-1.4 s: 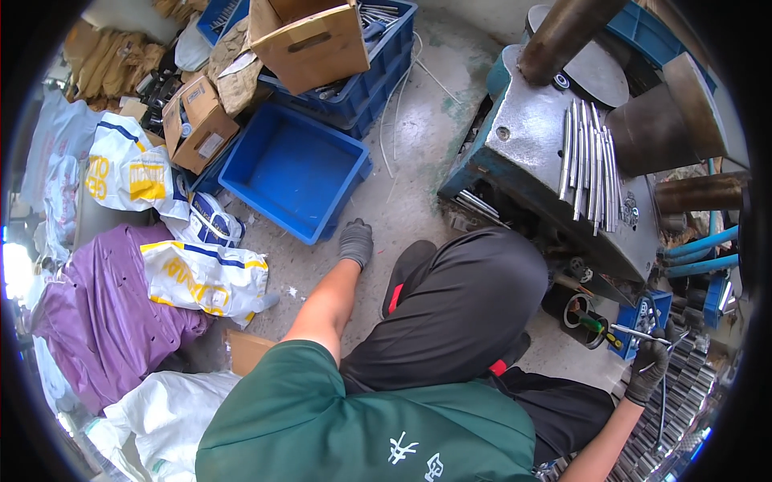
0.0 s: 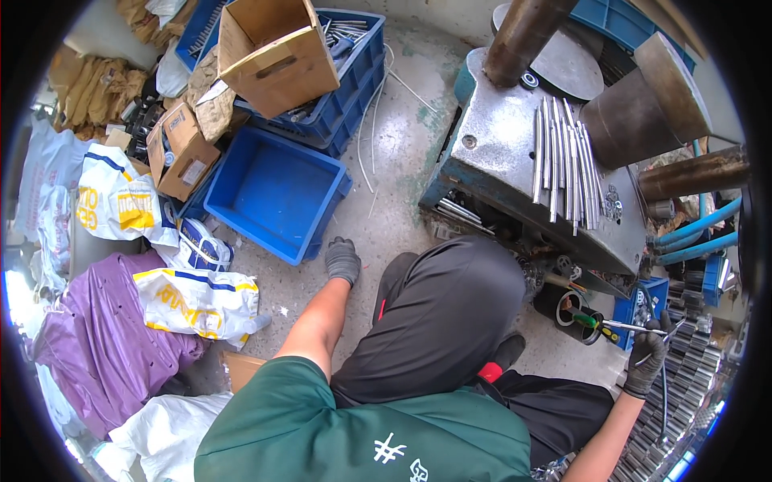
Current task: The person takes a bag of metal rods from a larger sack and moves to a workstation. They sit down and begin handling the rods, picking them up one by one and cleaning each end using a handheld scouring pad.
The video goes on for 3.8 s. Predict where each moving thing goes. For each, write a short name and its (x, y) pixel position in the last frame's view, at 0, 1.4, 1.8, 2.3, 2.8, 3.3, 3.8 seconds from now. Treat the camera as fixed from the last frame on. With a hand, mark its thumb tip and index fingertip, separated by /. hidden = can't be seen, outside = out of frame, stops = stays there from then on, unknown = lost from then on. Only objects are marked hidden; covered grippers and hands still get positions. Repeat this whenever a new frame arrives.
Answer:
metal circlip pliers: (669, 334) (661, 286) (649, 289) (644, 282) (642, 284) (658, 282) (649, 290)
steel rod: (635, 328) (654, 254) (635, 226) (638, 229) (640, 232) (644, 238) (632, 249)
left hand: (351, 255)/(348, 247) (643, 278)/(635, 266) (638, 232)/(630, 224) (638, 238)/(627, 230) (639, 244)/(628, 237) (634, 244)/(642, 217) (614, 251)/(631, 234)
right hand: (653, 336)/(664, 311) (659, 291)/(646, 266) (637, 319)/(665, 286) (639, 305)/(658, 277) (642, 303)/(655, 279) (649, 305)/(662, 270) (643, 319)/(651, 281)

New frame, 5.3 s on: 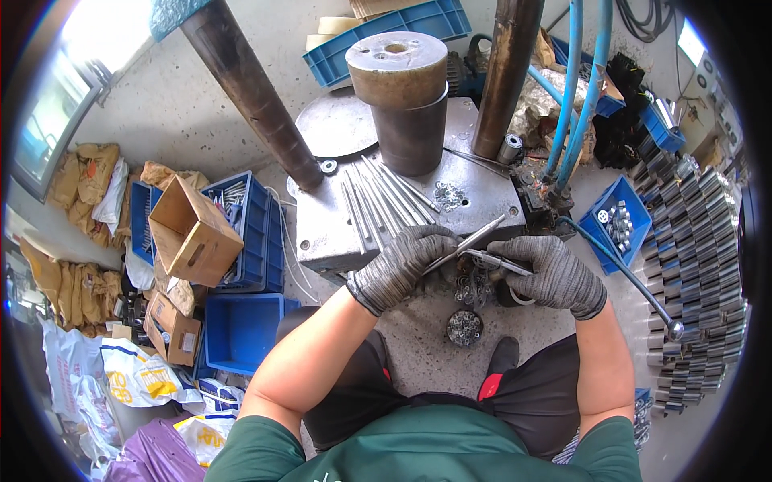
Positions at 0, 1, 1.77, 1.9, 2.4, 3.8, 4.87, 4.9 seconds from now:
metal circlip pliers: (495, 261) (491, 257) (483, 215) (483, 211) (490, 194) (480, 227) (490, 232) (489, 234)
steel rod: (463, 246) (450, 231) (311, 202) (309, 195) (303, 209) stops
steel rod: hidden hidden hidden hidden hidden (342, 195) (444, 215) (445, 215)
left hand: (455, 242)/(457, 254) (452, 236)/(451, 236) (317, 215)/(317, 200) (331, 213)/(324, 195) (351, 223)/(339, 197) (346, 197)/(352, 180) (458, 237)/(455, 230) (458, 238)/(455, 232)
right hand: (511, 280)/(492, 250) (499, 294)/(482, 246) (486, 233)/(480, 216) (481, 219)/(480, 204) (496, 206)/(492, 185) (480, 231)/(483, 223) (470, 234)/(474, 220) (471, 235)/(475, 220)

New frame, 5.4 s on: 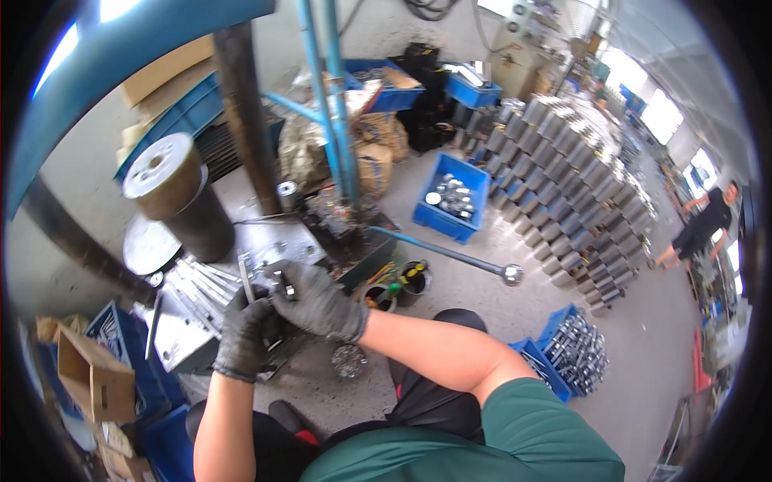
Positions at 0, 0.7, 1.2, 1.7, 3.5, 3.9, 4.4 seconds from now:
metal circlip pliers: (281, 284) (310, 249) (323, 246) (285, 288) (301, 302) (298, 305) (293, 315)
steel rod: (250, 289) (240, 280) (238, 294) (238, 295) (269, 295) (268, 291) (249, 283)
left hand: (272, 301)/(271, 293) (259, 288)/(261, 283) (251, 286)/(259, 289) (251, 286)/(254, 287) (254, 297)/(265, 289) (253, 312)/(266, 289) (234, 298)/(249, 278)
right hand: (276, 291)/(271, 270) (308, 259)/(312, 247) (318, 240)/(312, 236) (316, 288)/(283, 274) (318, 320)/(295, 296) (317, 326)/(292, 303) (315, 334)/(289, 314)

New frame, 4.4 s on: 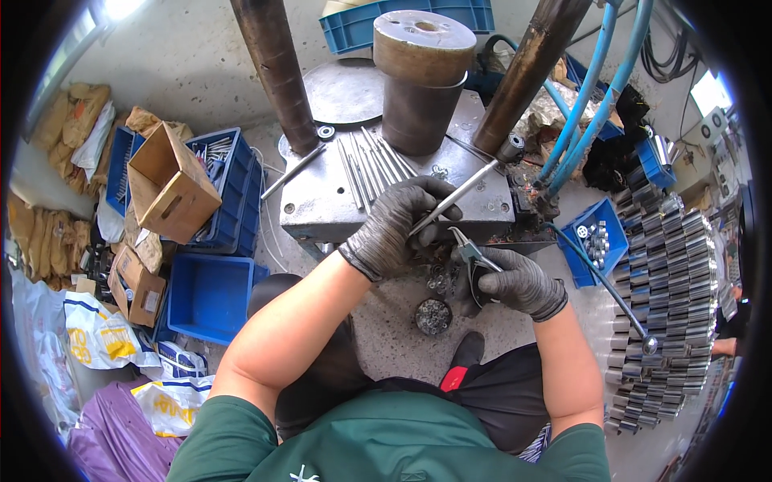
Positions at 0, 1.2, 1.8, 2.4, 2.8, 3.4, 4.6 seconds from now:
metal circlip pliers: (469, 254) (507, 221) (492, 213) (474, 225) (475, 226) (513, 216) (485, 250)
steel rod: (454, 198) (451, 212) (420, 186) (416, 187) (422, 189) (449, 201) (451, 234)
left hand: (430, 202)/(452, 193) (470, 226)/(467, 218) (446, 193)/(439, 195) (443, 197)/(434, 199) (446, 203)/(439, 203) (442, 211)/(452, 191) (451, 228)/(457, 234)
right hand: (481, 285)/(461, 250) (477, 233)/(485, 222) (481, 253)/(492, 205) (496, 244)/(483, 211) (498, 242)/(485, 213) (513, 238)/(512, 208) (493, 272)/(482, 236)

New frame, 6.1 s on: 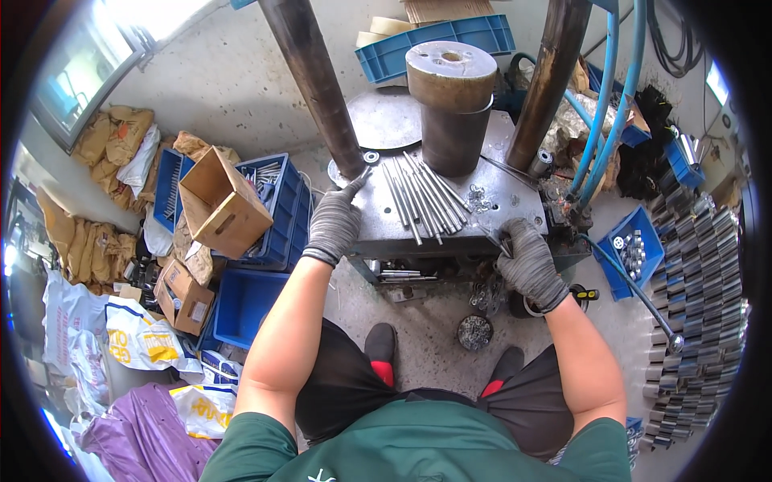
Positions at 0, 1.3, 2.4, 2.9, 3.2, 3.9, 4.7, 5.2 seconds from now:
metal circlip pliers: (497, 243) (504, 238) (501, 202) (533, 188) (521, 215) (511, 242) (530, 236) (525, 240)
steel rod: hidden (386, 199) (405, 190) (429, 192) (437, 194) (442, 203) (482, 236) (478, 233)
left hand: (351, 203)/(360, 182) (386, 198)/(379, 178) (410, 182)/(411, 168) (438, 197)/(442, 181) (443, 198)/(447, 188) (437, 194)/(456, 189) (501, 244)/(499, 242) (492, 239)/(492, 240)
right hand: (505, 256)/(504, 231) (512, 240)/(506, 220) (496, 204)/(499, 196) (524, 200)/(529, 195) (518, 218)/(521, 211) (515, 237)/(516, 232) (509, 250)/(513, 241) (505, 255)/(506, 236)

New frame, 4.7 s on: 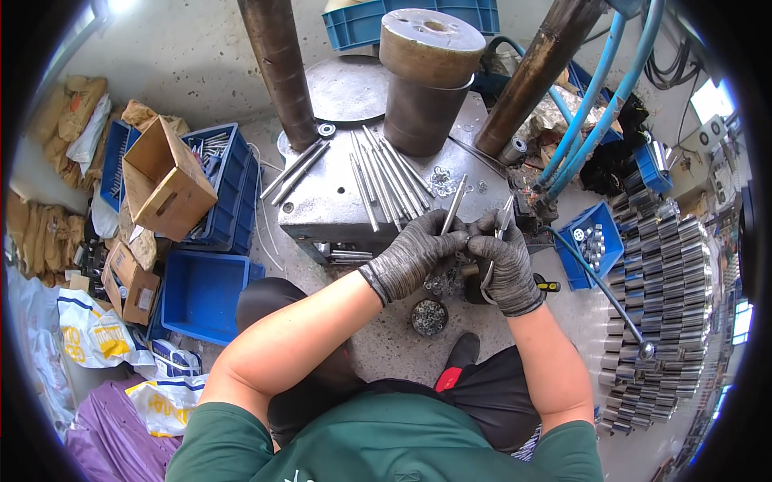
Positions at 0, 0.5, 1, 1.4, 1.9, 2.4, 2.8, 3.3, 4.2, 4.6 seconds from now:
metal circlip pliers: (501, 229) (493, 231) (471, 238) (466, 240) (502, 219) (514, 226) (499, 240) (461, 257) (459, 253) (455, 222)
steel rod: (446, 225) (442, 221) (408, 206) (409, 206) (431, 211) (441, 211) (447, 225) (454, 229) (397, 177) (392, 179)
left hand: (468, 235)/(464, 232) (458, 229)/(457, 229) (426, 206)/(424, 207) (430, 207)/(424, 207) (430, 212)/(431, 215) (430, 222)/(432, 205) (430, 224)/(441, 215) (432, 236)/(452, 224) (396, 199)/(411, 172) (395, 193)/(409, 172)
right hand: (477, 243)/(481, 232) (471, 247)/(471, 226) (490, 262)/(483, 223) (480, 266)/(477, 222) (505, 242)/(503, 208) (515, 246)/(513, 214) (506, 267)/(497, 234) (472, 280)/(460, 246) (467, 256)/(465, 238) (460, 230)/(460, 210)

